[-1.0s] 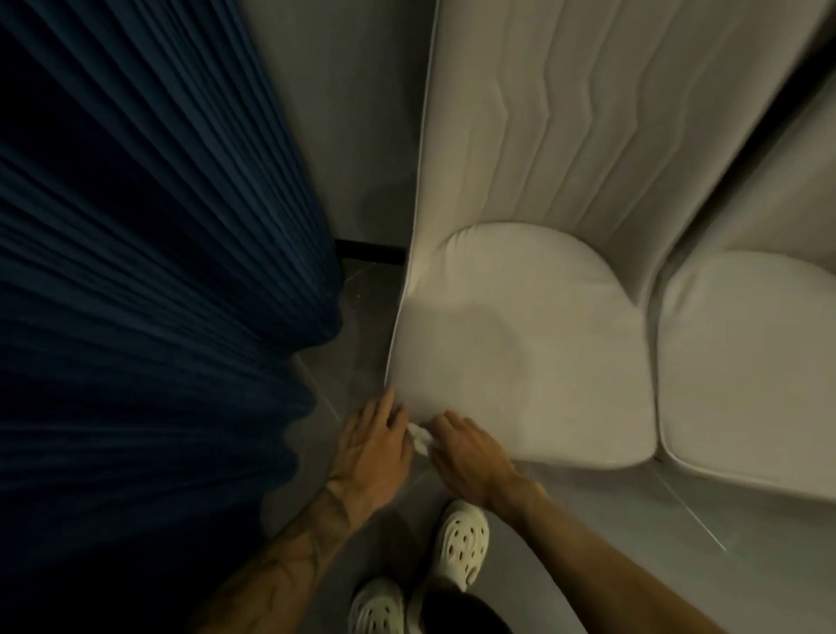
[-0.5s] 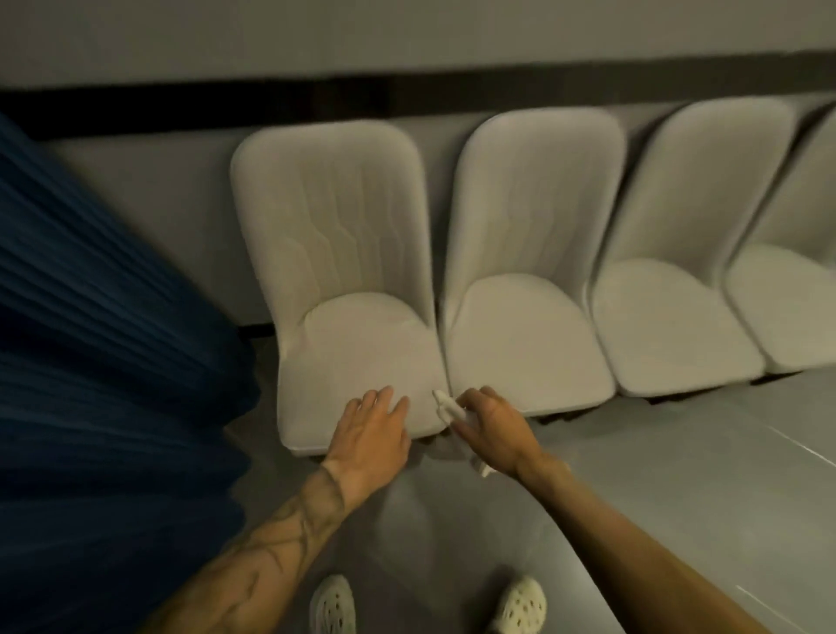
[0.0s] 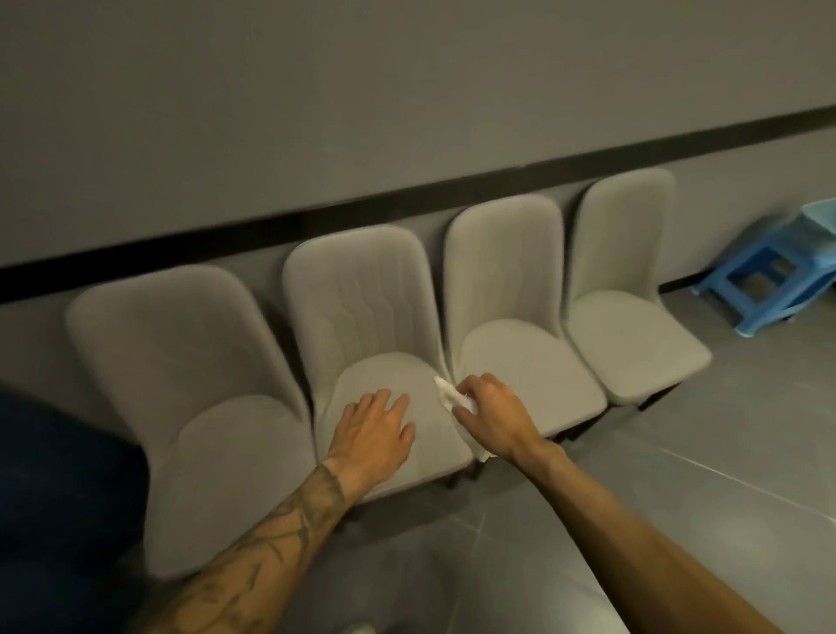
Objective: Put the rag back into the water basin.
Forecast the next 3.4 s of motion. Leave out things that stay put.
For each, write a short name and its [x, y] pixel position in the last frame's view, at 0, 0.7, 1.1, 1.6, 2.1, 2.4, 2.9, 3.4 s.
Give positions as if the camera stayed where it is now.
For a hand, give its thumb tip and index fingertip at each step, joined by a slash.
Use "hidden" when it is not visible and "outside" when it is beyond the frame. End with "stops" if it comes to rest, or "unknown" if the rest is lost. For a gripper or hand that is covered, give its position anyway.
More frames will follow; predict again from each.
white rag: [461, 407] [689, 265] [782, 230] outside outside outside outside outside
left hand: [412, 418]/[406, 387] [651, 257]/[638, 244] [752, 226]/[729, 216] outside/[814, 178] outside outside outside outside/[818, 209]
right hand: [456, 405]/[460, 390] [688, 267]/[690, 260] [781, 230]/[780, 226] outside outside outside outside outside

